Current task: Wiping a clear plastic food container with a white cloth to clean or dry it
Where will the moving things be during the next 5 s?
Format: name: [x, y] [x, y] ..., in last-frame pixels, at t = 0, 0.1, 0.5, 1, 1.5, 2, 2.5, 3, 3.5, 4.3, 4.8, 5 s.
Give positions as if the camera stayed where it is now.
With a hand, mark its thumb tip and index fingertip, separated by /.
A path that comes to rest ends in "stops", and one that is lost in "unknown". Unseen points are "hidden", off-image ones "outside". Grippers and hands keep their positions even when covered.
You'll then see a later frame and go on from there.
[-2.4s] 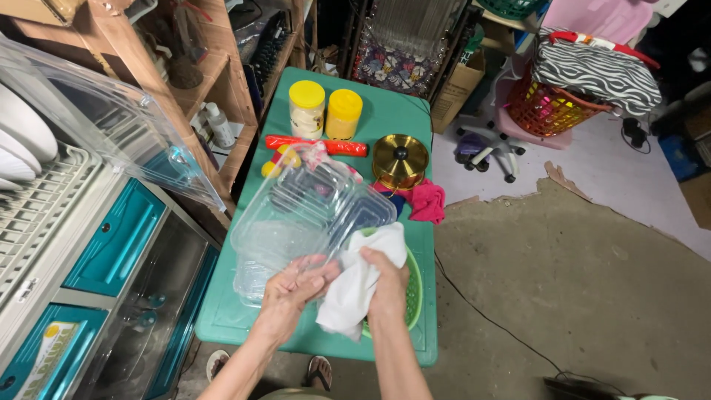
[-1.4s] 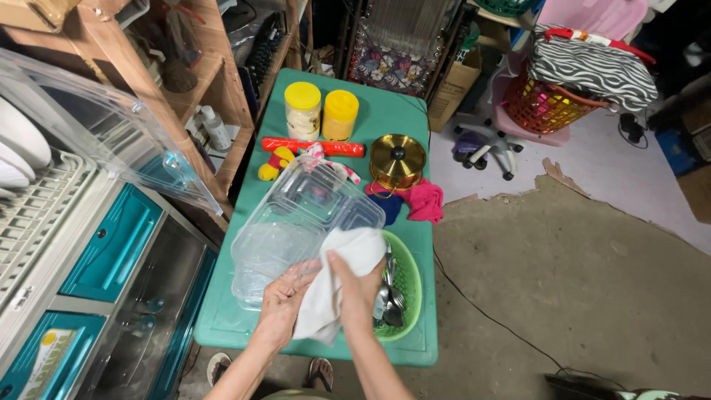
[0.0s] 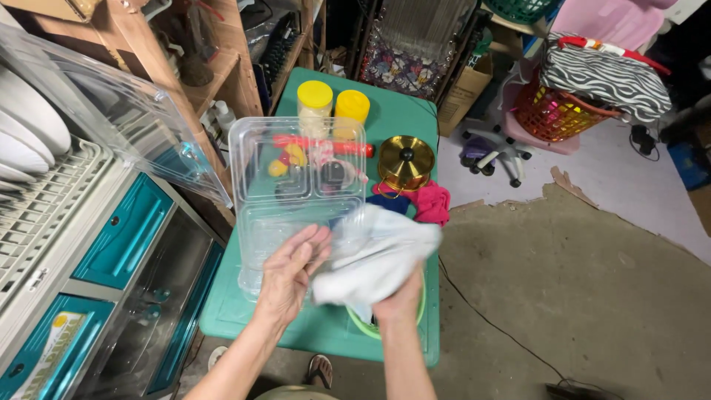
clear plastic compartment food container: [298, 196] [308, 198] [329, 209] [319, 204] [324, 202] [337, 228] [331, 242] [318, 208] [302, 218] [320, 235] [331, 233] [330, 231]
white cloth: [373, 258] [357, 271] [369, 265] [360, 265] [357, 274] [368, 261] [384, 256] [371, 252] [345, 272] [378, 252] [369, 254] [355, 256]
left hand: [305, 247]/[315, 229] [312, 249]/[321, 232] [326, 266]/[333, 250] [319, 258]/[325, 242] [319, 259]/[327, 242] [329, 280]/[338, 263] [316, 292]/[328, 276] [299, 271]/[311, 242] [316, 262]/[323, 242] [314, 277]/[326, 263] [330, 278]/[335, 260] [329, 278]/[332, 261]
right hand: [413, 254]/[394, 236] [374, 262]/[374, 243] [382, 254]/[387, 234] [368, 258]/[370, 242] [362, 268]/[364, 250] [369, 246]/[373, 230] [402, 240]/[410, 220] [387, 235]/[391, 223] [343, 263]/[356, 242] [385, 242]/[390, 220] [365, 241]/[373, 223] [347, 248]/[363, 221]

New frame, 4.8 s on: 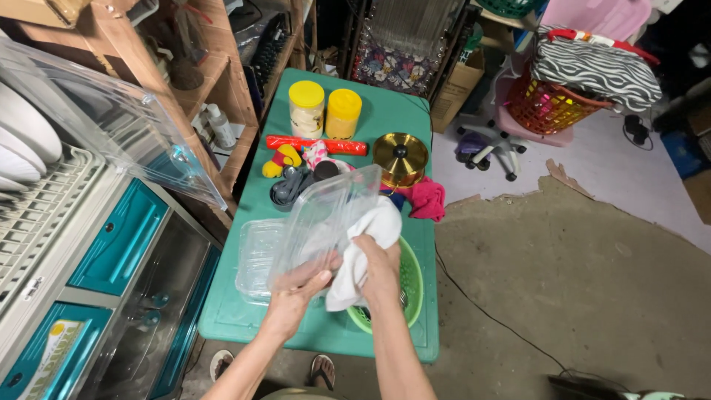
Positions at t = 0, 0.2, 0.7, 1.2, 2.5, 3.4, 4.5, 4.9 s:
clear plastic compartment food container: [325, 229] [324, 227] [317, 231] [291, 205] [304, 207] [324, 215] [342, 228] [361, 220]
white cloth: [363, 249] [350, 251] [363, 254] [340, 270] [391, 245] [357, 256] [386, 266] [387, 261]
left hand: [326, 274]/[330, 256] [324, 274]/[327, 257] [310, 273]/[320, 259] [303, 258]/[309, 240] [302, 252]/[312, 240] [320, 259]/[328, 252] [327, 261]/[334, 258] [335, 259]/[344, 249]
right hand: [359, 236]/[366, 218] [341, 243]/[356, 216] [372, 239]/[374, 226] [345, 259]/[352, 240] [408, 239]/[429, 229] [341, 241]/[362, 223] [385, 265]/[389, 246] [413, 243]/[412, 233]

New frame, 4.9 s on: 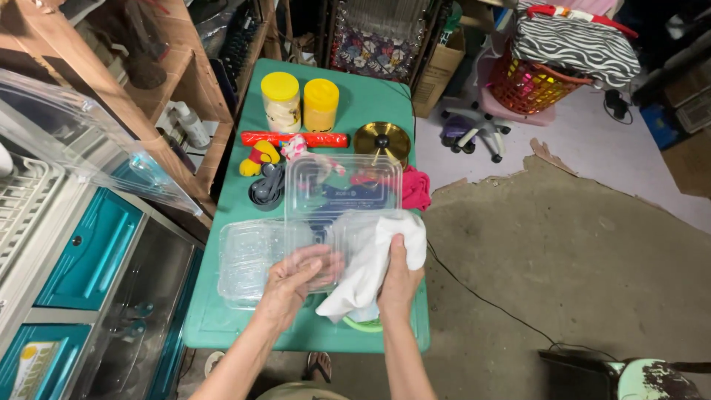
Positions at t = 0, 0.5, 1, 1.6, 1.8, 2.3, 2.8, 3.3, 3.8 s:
clear plastic compartment food container: [342, 220] [332, 206] [338, 214] [313, 199] [323, 200] [348, 216] [331, 218] [362, 209] [307, 223]
white cloth: [371, 260] [368, 278] [364, 287] [386, 281] [356, 271] [347, 249] [366, 258] [382, 263] [324, 275]
left hand: [317, 263]/[327, 251] [309, 250]/[319, 239] [315, 249]/[318, 246] [298, 240]/[308, 231] [297, 238]/[315, 221] [295, 269]/[324, 263] [293, 246]/[323, 234] [298, 246]/[281, 224] [240, 221]/[311, 200]
right hand: [397, 240]/[396, 229] [405, 264]/[383, 245] [350, 272]/[363, 245] [407, 270]/[406, 249] [353, 276]/[380, 254] [327, 241]/[364, 216] [389, 224]/[387, 217] [400, 242]/[410, 233] [300, 308]/[303, 282]

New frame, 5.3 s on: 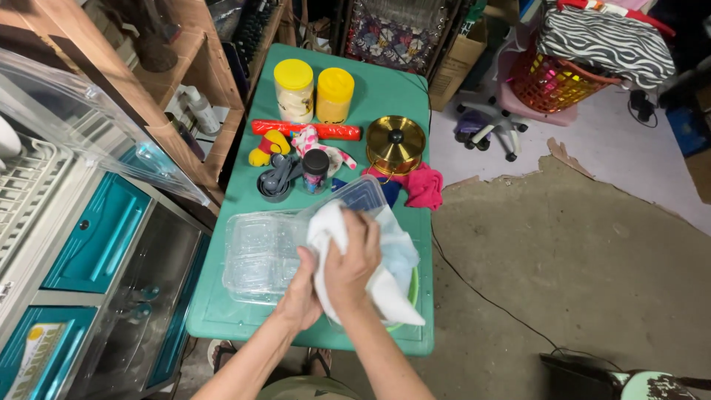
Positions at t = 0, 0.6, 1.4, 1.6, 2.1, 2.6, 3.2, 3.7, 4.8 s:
clear plastic compartment food container: [339, 231] [336, 245] [314, 220] [312, 221] [348, 210] [345, 233] [320, 241] [319, 243] [313, 231]
white cloth: [362, 260] [373, 244] [347, 276] [354, 264] [366, 275] [373, 292] [397, 276] [390, 280] [358, 263]
left hand: [299, 250]/[341, 242] [311, 248]/[343, 236] [261, 227]/[315, 205] [254, 249]/[317, 206] [312, 237]/[310, 207] [302, 254]/[314, 223] [292, 248]/[310, 233] [305, 257]/[317, 239] [307, 254]/[315, 236]
right hand: [338, 236]/[348, 210] [364, 206]/[376, 186] [319, 280]/[335, 256] [281, 305]/[327, 250] [373, 266]/[377, 245] [392, 277]/[382, 252] [409, 250]/[431, 227] [375, 254]/[368, 228] [350, 241]/[355, 225]

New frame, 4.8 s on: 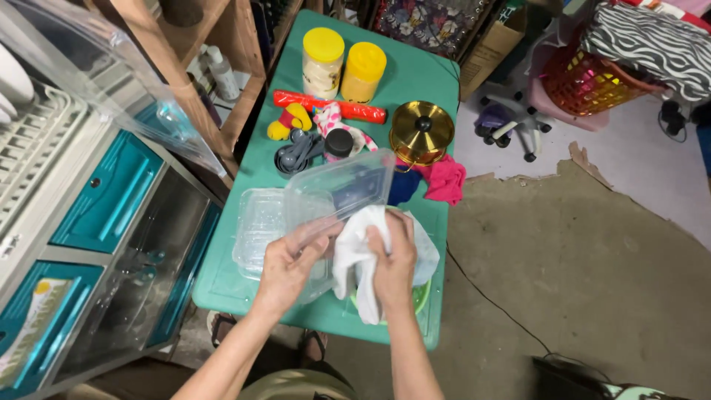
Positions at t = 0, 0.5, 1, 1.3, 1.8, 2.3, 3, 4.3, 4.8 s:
clear plastic compartment food container: [333, 217] [339, 211] [337, 218] [337, 217] [309, 218] [305, 217] [331, 223] stops
white cloth: [375, 256] [385, 258] [398, 254] [399, 248] [381, 247] [382, 241] [386, 248] [358, 277] [349, 284]
left hand: [325, 239]/[334, 221] [331, 241]/[338, 221] [325, 243]/[333, 222] [325, 236]/[334, 218] [303, 231]/[310, 214] [295, 230]/[300, 213] [319, 248]/[328, 227] [311, 237]/[324, 212] [320, 237]/[329, 211]
right hand: [370, 231]/[377, 216] [370, 238]/[379, 214] [384, 237]/[375, 216] [371, 236]/[363, 219] [409, 236]/[432, 224] [378, 276]/[389, 266] [378, 234]/[403, 220] [376, 225]/[366, 196] [355, 242]/[340, 222]

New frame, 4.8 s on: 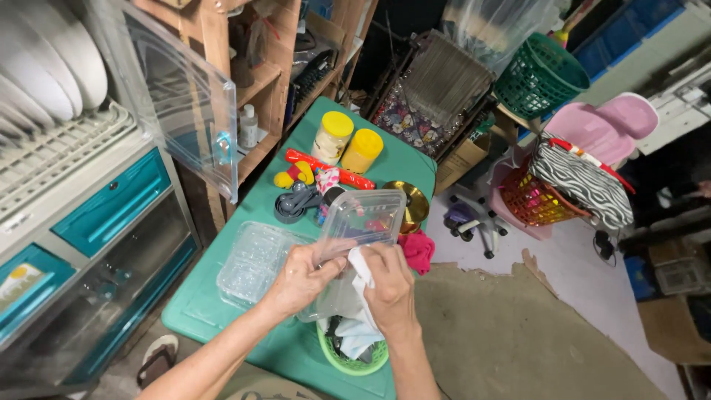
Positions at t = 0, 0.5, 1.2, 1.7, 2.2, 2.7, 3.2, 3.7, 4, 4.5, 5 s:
clear plastic compartment food container: [351, 247] [327, 241] [323, 246] [316, 248] [335, 215] [354, 221] [349, 216] [347, 229] [348, 232] [324, 210] [317, 212]
white cloth: [362, 300] [357, 291] [351, 307] [351, 310] [381, 301] [388, 301] [391, 296] [380, 301] [380, 300] [358, 304] [345, 304]
left hand: [342, 259]/[351, 241] [318, 250]/[333, 235] [306, 277]/[326, 243] [300, 270]/[321, 242] [308, 238]/[322, 208] [330, 244]/[341, 217] [326, 241]/[336, 211] [326, 252]/[341, 228] [328, 252]/[342, 228] [303, 232]/[312, 203] [294, 220]/[309, 205]
right hand: [370, 268]/[366, 246] [381, 245]/[378, 232] [306, 266]/[300, 251] [351, 266]/[347, 249] [423, 264]/[432, 255] [426, 273]/[430, 269] [426, 269]/[431, 266] [408, 263]/[415, 261] [408, 258]/[416, 257] [388, 281]/[393, 277] [356, 283]/[360, 281]

